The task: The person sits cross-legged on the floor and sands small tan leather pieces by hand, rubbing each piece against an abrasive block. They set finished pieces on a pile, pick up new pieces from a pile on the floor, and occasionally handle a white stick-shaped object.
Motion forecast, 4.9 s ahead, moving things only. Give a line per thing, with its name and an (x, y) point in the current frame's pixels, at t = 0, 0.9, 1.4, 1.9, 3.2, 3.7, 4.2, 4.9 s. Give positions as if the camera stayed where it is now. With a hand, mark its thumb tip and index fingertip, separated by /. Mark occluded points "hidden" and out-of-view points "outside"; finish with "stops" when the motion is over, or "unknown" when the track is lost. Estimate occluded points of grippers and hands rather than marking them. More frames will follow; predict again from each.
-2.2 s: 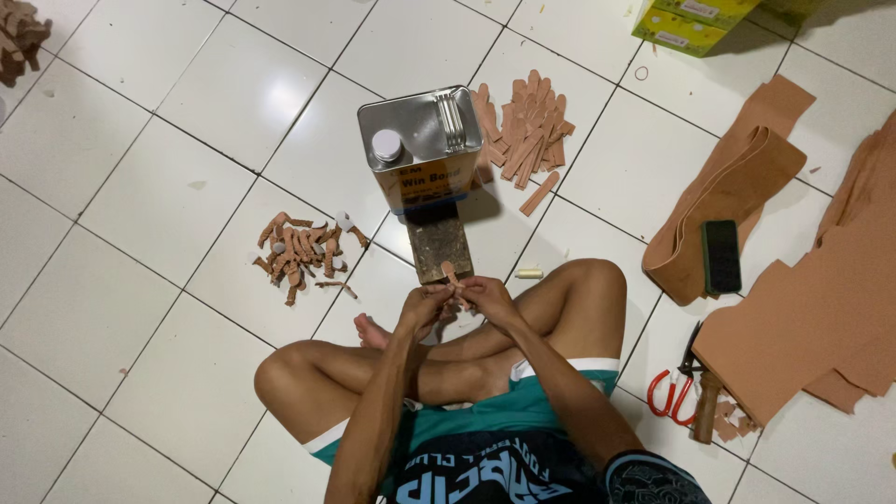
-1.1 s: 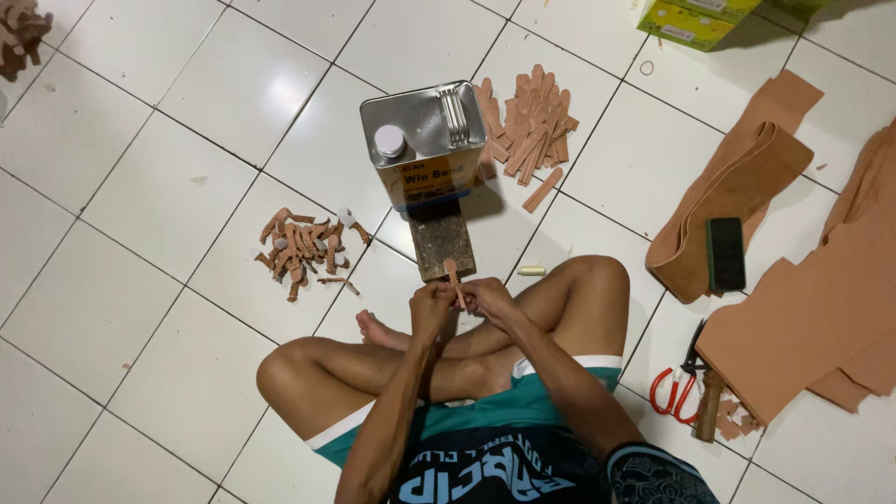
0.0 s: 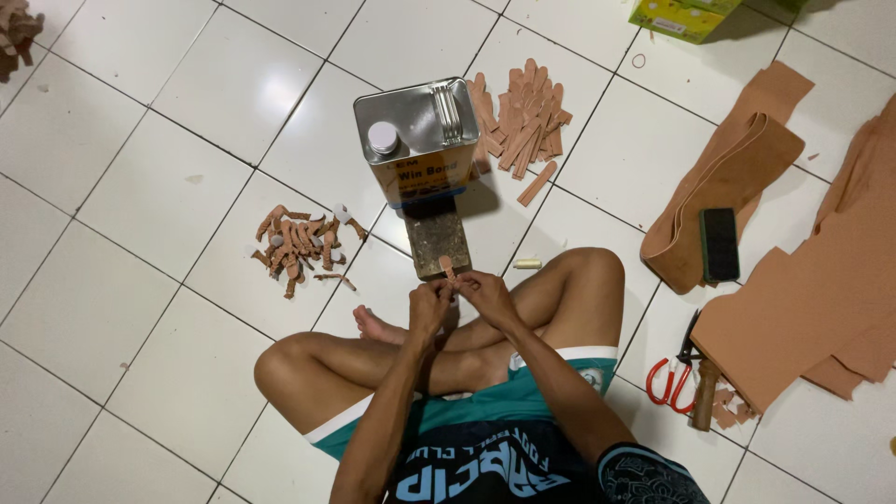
left hand: (449, 283)/(449, 285) (449, 285)/(453, 288) (454, 287)/(451, 286) (455, 292)/(449, 292) (452, 290)/(453, 290) (454, 286)/(453, 299) (457, 291)/(455, 302) (452, 296)/(453, 295)

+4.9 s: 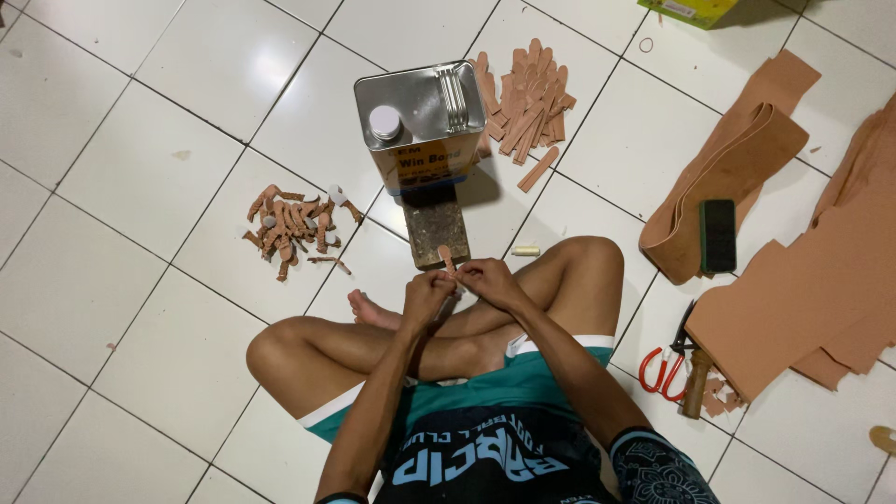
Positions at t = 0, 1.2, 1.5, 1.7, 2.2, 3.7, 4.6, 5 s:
right hand: (459, 276)/(460, 274) (458, 282)/(461, 279) (459, 282)/(462, 280) (458, 287)/(461, 285) (460, 283)/(458, 283) (456, 282)/(455, 292) (443, 256)/(453, 254) (441, 242)/(446, 242)

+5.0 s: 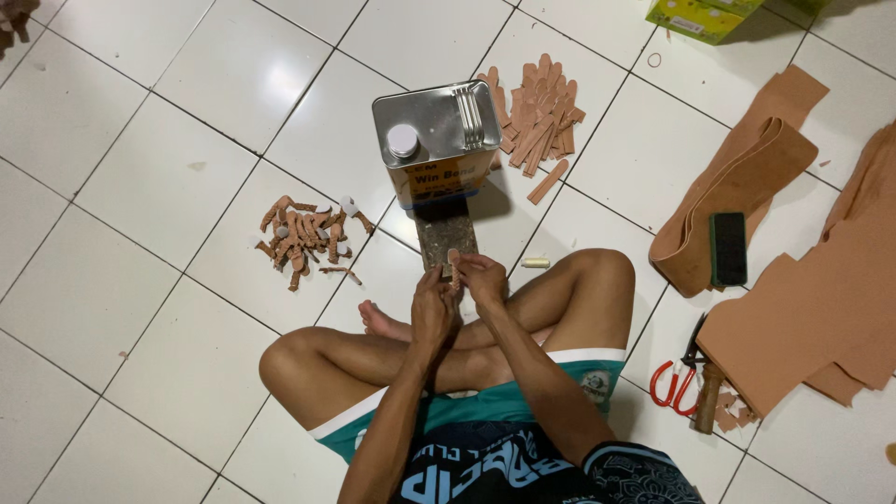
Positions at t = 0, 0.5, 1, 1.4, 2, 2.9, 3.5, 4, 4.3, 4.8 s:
tan leather strip with rounded end: (455, 272) (453, 274) (483, 251) (498, 249) (535, 308) (456, 241) (475, 261) (492, 280) (531, 294) (495, 280)
small white stick: (535, 262) (530, 261) (523, 261) (579, 242) (528, 254) (519, 295) (511, 311) (523, 316) (537, 261) (517, 305)
left hand: (450, 289)/(454, 287) (451, 295)/(449, 292) (482, 286)/(488, 279) (492, 278)/(496, 275) (507, 330)/(509, 320) (446, 270)/(452, 262) (484, 303)/(491, 295) (477, 299)/(478, 292) (500, 324)/(505, 316) (480, 293)/(479, 283)
right hand: (455, 255)/(460, 254) (526, 254)/(528, 239) (526, 257)/(516, 242) (567, 241)/(557, 222) (513, 289)/(509, 282) (487, 294)/(485, 285) (494, 326)/(486, 314) (497, 334)/(491, 326) (521, 292)/(517, 289) (500, 315)/(498, 304)

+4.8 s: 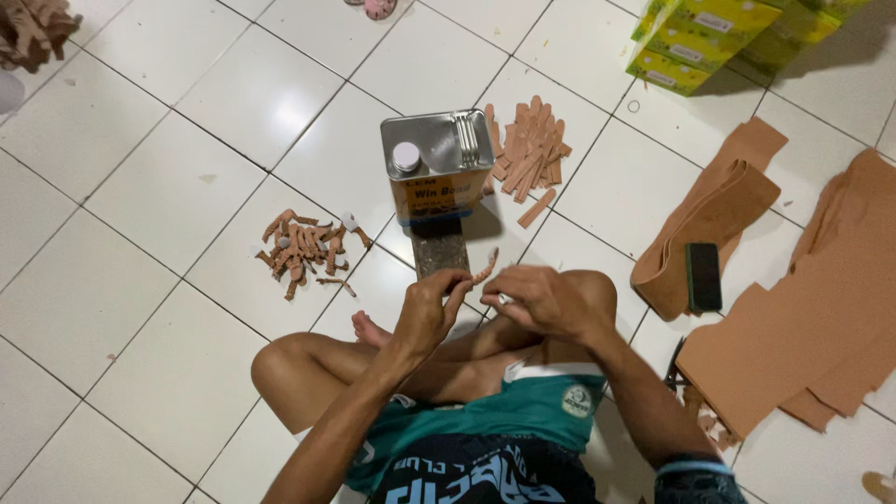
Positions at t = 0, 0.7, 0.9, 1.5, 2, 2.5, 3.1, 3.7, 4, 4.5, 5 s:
tan leather strip with rounded end: (484, 272) (527, 311) (480, 255) (489, 355) (474, 264) (467, 255) (457, 243) (458, 292) (350, 243) (377, 234) (363, 246)
small white stick: (504, 300) (522, 255) (504, 309) (511, 299) (484, 316) (470, 296) (494, 298) (472, 319) (484, 360) (531, 287) (517, 286)
left hand: (471, 283)/(470, 275) (495, 325)/(498, 315) (459, 278)/(457, 267) (489, 350)/(497, 337) (467, 283)/(445, 238) (475, 310)/(473, 254) (444, 269)/(432, 260) (430, 312)/(415, 300) (328, 264)/(318, 253) (375, 251)/(377, 230) (390, 293)/(387, 286)
right hand: (488, 303)/(486, 295) (510, 269)/(508, 267) (479, 308)/(475, 304) (492, 306)/(503, 316) (482, 323)/(481, 306) (479, 304)/(480, 283) (488, 307)/(481, 286) (451, 323)/(450, 317) (459, 367)/(456, 370) (517, 281)/(520, 276) (538, 185)/(566, 182)

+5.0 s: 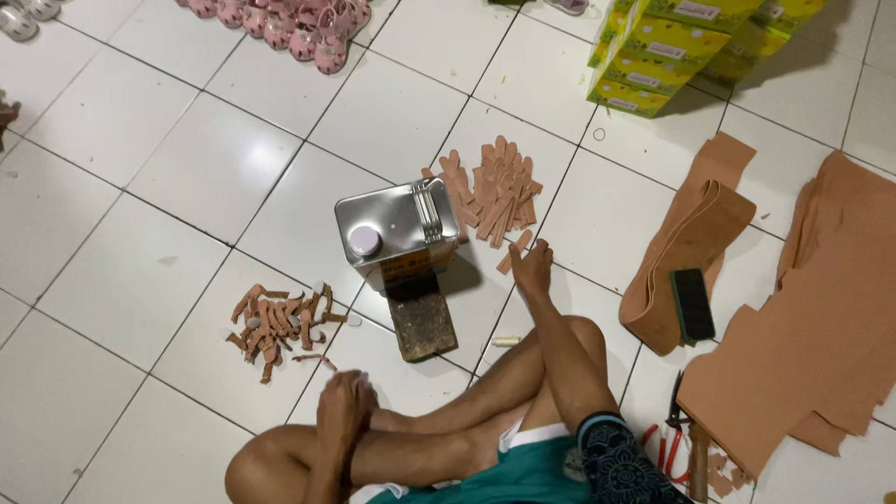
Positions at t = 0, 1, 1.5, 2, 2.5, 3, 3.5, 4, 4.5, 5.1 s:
tan leather strip with rounded end: (514, 252) (433, 368) (432, 372) (433, 373) (432, 372) (431, 369) (428, 371) (433, 370) (432, 361) (432, 362)
left hand: (363, 383)/(359, 374) (419, 348)/(419, 358) (415, 350)/(415, 362) (420, 364)/(417, 367) (422, 360)/(416, 362) (421, 360)/(419, 361) (425, 363)/(427, 362) (424, 355)/(426, 365) (426, 359)/(430, 361) (427, 363)/(432, 363)
right hand: (509, 244)/(538, 237) (428, 345)/(432, 344) (424, 345)/(430, 348) (433, 357)/(434, 357) (434, 357)/(434, 370) (431, 355)/(430, 363) (436, 359)/(435, 358) stops

